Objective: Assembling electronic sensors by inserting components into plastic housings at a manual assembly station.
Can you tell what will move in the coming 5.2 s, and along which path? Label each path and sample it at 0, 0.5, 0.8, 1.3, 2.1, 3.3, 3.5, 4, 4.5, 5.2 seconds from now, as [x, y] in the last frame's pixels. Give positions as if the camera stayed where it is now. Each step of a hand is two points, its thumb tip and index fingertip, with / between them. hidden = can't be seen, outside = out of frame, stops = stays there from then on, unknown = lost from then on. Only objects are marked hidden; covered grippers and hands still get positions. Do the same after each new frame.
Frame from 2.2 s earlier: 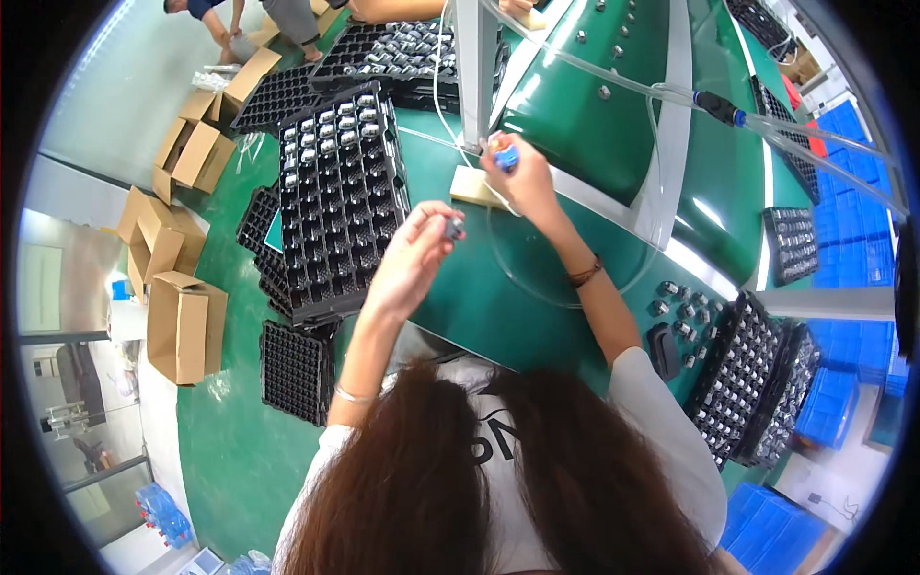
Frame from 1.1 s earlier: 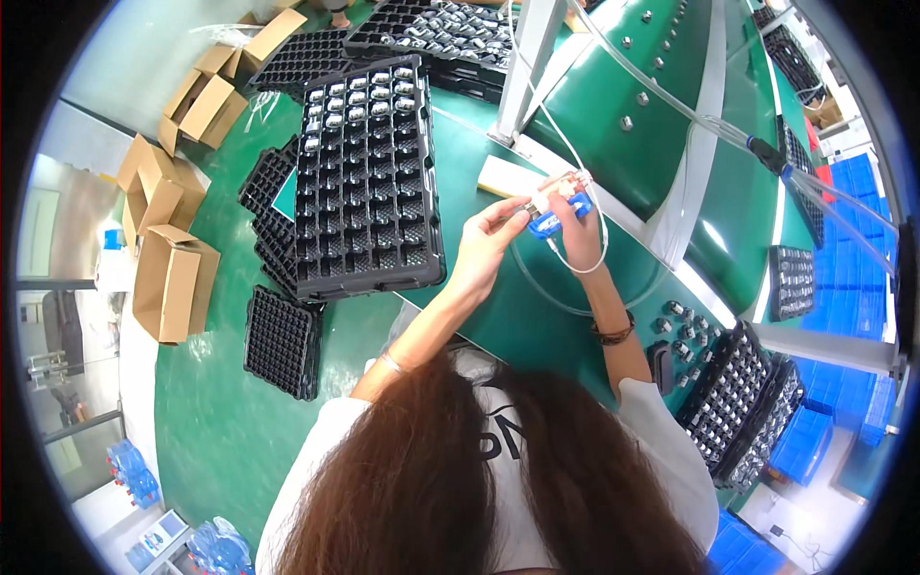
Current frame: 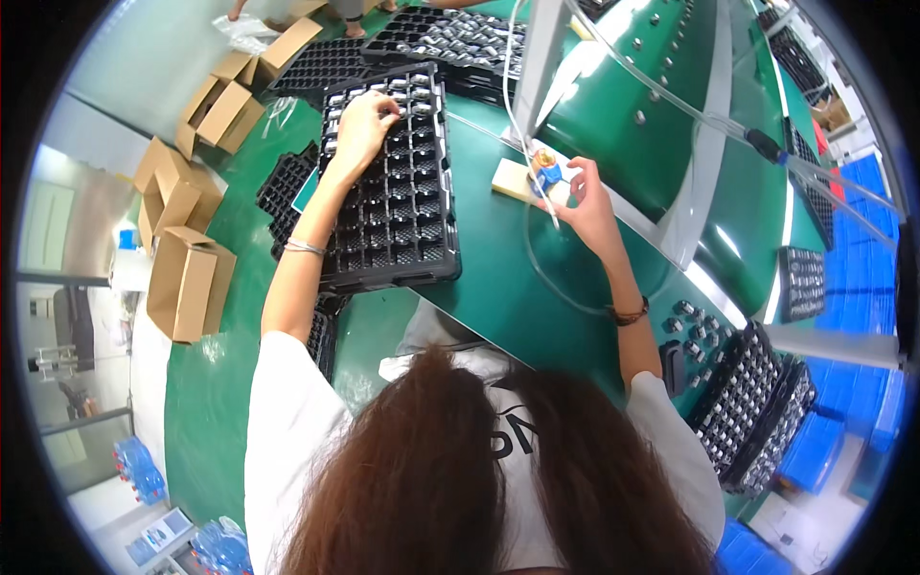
blue and orange clamp tool with white cable: [546, 170] [549, 173] [610, 136] [648, 131] [577, 213] [540, 172] [547, 175] [649, 135] [601, 189] [561, 208]
small metal sensor: [385, 115] [471, 170] [533, 228] [549, 216] [549, 211] hidden hidden hidden [642, 113] [642, 113]
small metal sensor: hidden hidden hidden hidden hidden [320, 134] [377, 144] [535, 219] [549, 204] [529, 204]
left hand: [395, 116]/[392, 110] [453, 154]/[466, 161] [514, 223]/[529, 219] [536, 216]/[545, 210] [541, 215]/[546, 202] [315, 135]/[317, 132] [362, 142]/[373, 141] [515, 207]/[540, 210] [542, 204]/[543, 189] [528, 211]/[519, 187]
right hand: [545, 201]/[572, 171] [534, 185]/[557, 163] [593, 130]/[606, 127] [635, 124]/[648, 123] [568, 201]/[566, 187] [571, 206]/[588, 181] [533, 188]/[555, 161] [634, 127]/[649, 123] [595, 170]/[591, 161] [552, 200]/[548, 192]

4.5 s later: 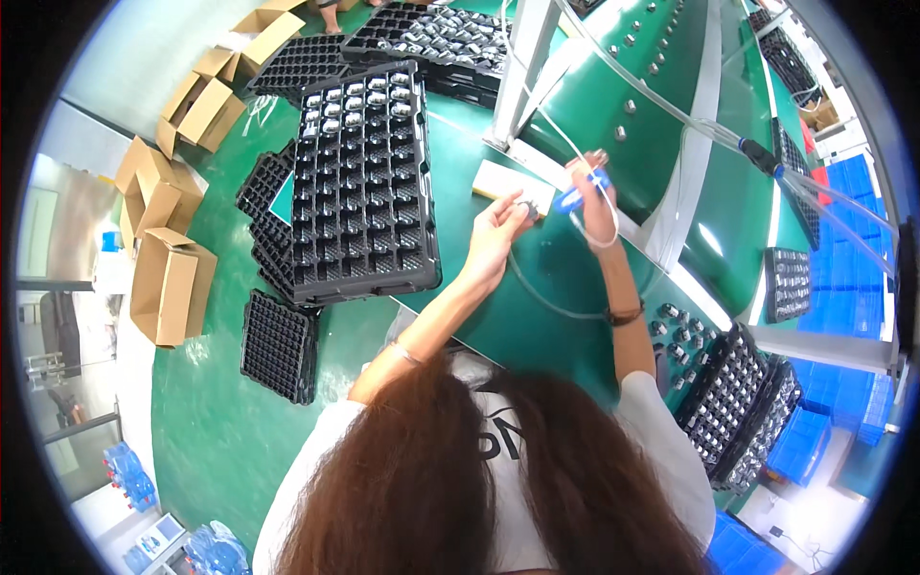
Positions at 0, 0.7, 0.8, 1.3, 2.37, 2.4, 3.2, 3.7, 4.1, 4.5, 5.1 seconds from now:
blue and orange clamp tool with white cable: [582, 191] [541, 213] [541, 213] [534, 179] [522, 173] [522, 173] [632, 123] [564, 205] [547, 213] [542, 189] [527, 175]
small metal sensor: [529, 210] [509, 212] [509, 213] hidden hidden hidden hidden [621, 115] stops
small metal sensor: hidden hidden hidden [358, 132] [510, 250] [514, 253] [529, 218] [534, 206] [516, 209] hidden hidden
left hand: [522, 208]/[523, 192] [508, 216]/[498, 191] [509, 219]/[499, 193] [370, 136]/[369, 117] [476, 234]/[495, 230] [483, 239]/[502, 235] [520, 219]/[525, 206] [530, 213]/[529, 196] [513, 217]/[511, 198] [495, 214]/[494, 192] [397, 115]/[396, 103]
right hand: [576, 172]/[572, 163] [532, 205]/[528, 196] [529, 205]/[526, 197] [508, 189]/[532, 164] [500, 181]/[527, 159] [502, 177]/[526, 159] [620, 119]/[640, 113] [559, 187]/[555, 181] [543, 204]/[537, 193] [526, 185]/[534, 175] [536, 212]/[567, 184]

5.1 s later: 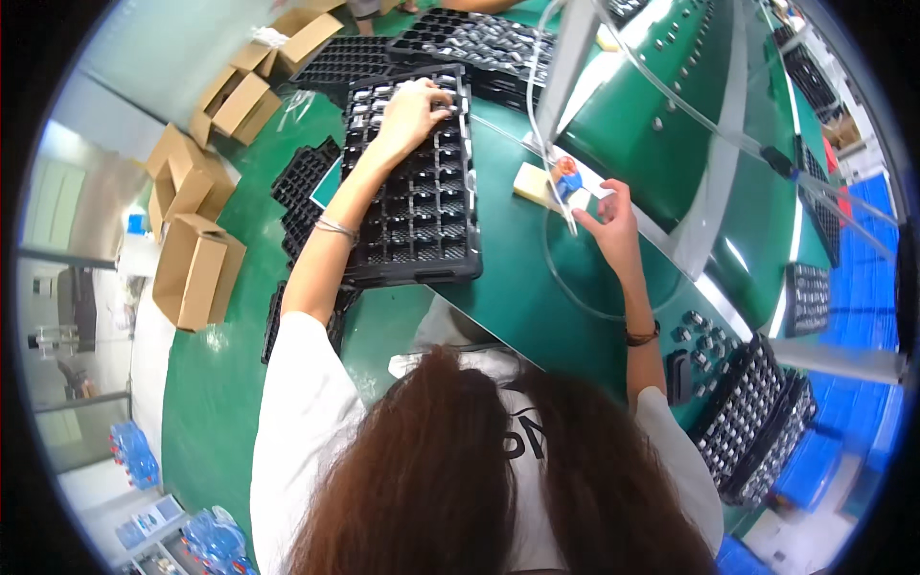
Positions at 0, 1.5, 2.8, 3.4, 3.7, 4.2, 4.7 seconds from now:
blue and orange clamp tool with white cable: [566, 178] [603, 155] [593, 213] [576, 184] [561, 183] [569, 178] [658, 145]
small metal sensor: [443, 105] [559, 248] [569, 202] hidden hidden hidden hidden
small metal sensor: hidden hidden hidden [368, 121] [357, 120] [492, 195] [559, 229]
left hand: [445, 113]/[444, 102] [531, 247]/[542, 238] [561, 210]/[567, 201] [381, 127]/[379, 111] [375, 120]/[375, 115] [477, 179]/[496, 181] [551, 222]/[561, 216]
right hand: [574, 214]/[603, 189] [585, 150]/[599, 144] [586, 200]/[580, 195] [552, 186]/[572, 171] [570, 221]/[598, 193] [551, 179]/[570, 167] [646, 138]/[659, 143]

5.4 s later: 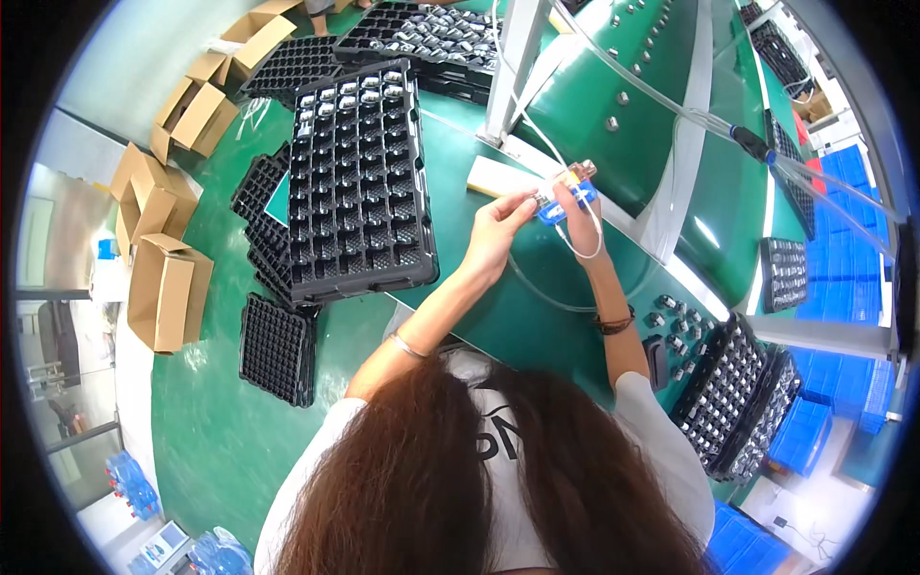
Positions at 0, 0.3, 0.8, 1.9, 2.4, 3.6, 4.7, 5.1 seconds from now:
blue and orange clamp tool with white cable: [566, 200] [546, 204] [530, 169] [525, 167] [523, 171] [532, 226] [531, 166] [527, 173]
small metal sensor: [540, 198] [516, 199] hidden hidden hidden hidden hidden hidden
small metal sensor: hidden hidden hidden [410, 207] [497, 270] hidden hidden hidden
left hand: [531, 203]/[536, 191] [515, 208]/[515, 191] [305, 136]/[297, 119] [386, 196]/[402, 192] [486, 271]/[494, 257] unknown
right hand: [557, 188]/[552, 179] [535, 192]/[531, 189] [509, 181]/[534, 156] [498, 179]/[520, 154] [502, 176]/[518, 160] [634, 574]/[730, 572] [512, 182]/[534, 181] [509, 185]/[527, 186]

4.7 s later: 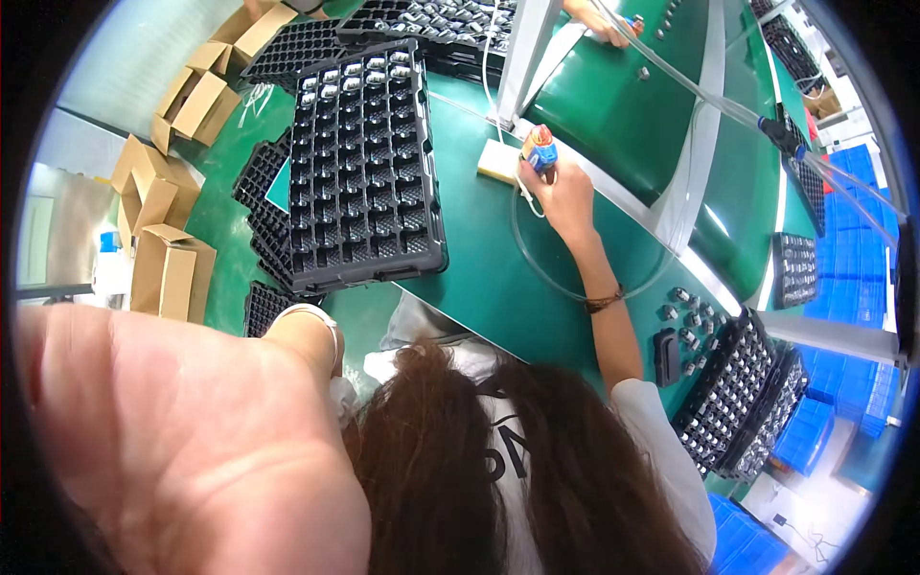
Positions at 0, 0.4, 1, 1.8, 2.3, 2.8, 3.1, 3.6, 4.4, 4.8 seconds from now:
blue and orange clamp tool with white cable: [542, 151] [538, 158] [550, 157] [529, 155] [526, 151] [581, 123] [634, 113] [606, 160] [543, 173] [536, 157]
small metal sensor: hidden hidden [291, 243] [525, 283] [525, 287] [520, 261] [530, 227] [541, 189] [521, 177] hidden
right hand: [523, 167]/[545, 166] [519, 170]/[538, 171] [522, 158]/[540, 142] [513, 160]/[529, 150] [509, 159]/[527, 145] [568, 118]/[581, 112] [619, 105]/[634, 104] [607, 144]/[596, 141] [534, 168]/[538, 164] [515, 167]/[545, 143]

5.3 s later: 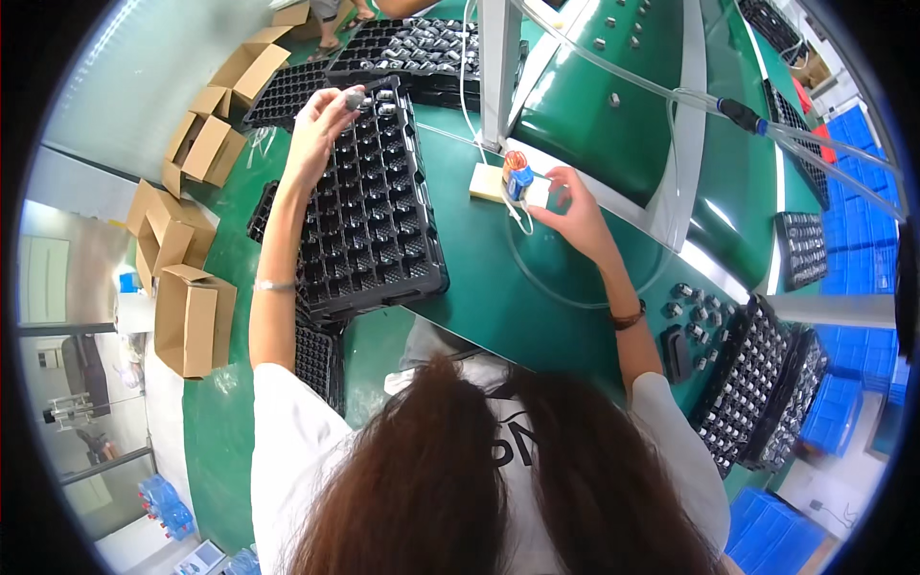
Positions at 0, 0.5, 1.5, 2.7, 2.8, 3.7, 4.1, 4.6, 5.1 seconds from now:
blue and orange clamp tool with white cable: [517, 175] [604, 121] [561, 212] [517, 175] [517, 175] [605, 119] [626, 118] [563, 207] [534, 174]
small metal sensor: [354, 99] [511, 246] [532, 213] hidden hidden hidden hidden [603, 115] [603, 115]
small metal sensor: hidden hidden hidden [366, 105] [378, 105] [508, 252] [533, 220] [537, 210] [515, 183]
left hand: [344, 96]/[351, 97] [492, 238]/[512, 232] [526, 219]/[532, 206] [383, 113]/[380, 100] [386, 109]/[382, 102] [491, 245]/[507, 237] [523, 221]/[531, 211] [530, 213]/[534, 202] [489, 218]/[486, 191]
right hand: [532, 211]/[550, 179] [584, 118]/[597, 112] [551, 198]/[544, 191] [522, 198]/[553, 163] [547, 219]/[575, 187] [586, 116]/[602, 112] [611, 112]/[628, 111] [559, 190]/[552, 184] [522, 171]/[528, 166]

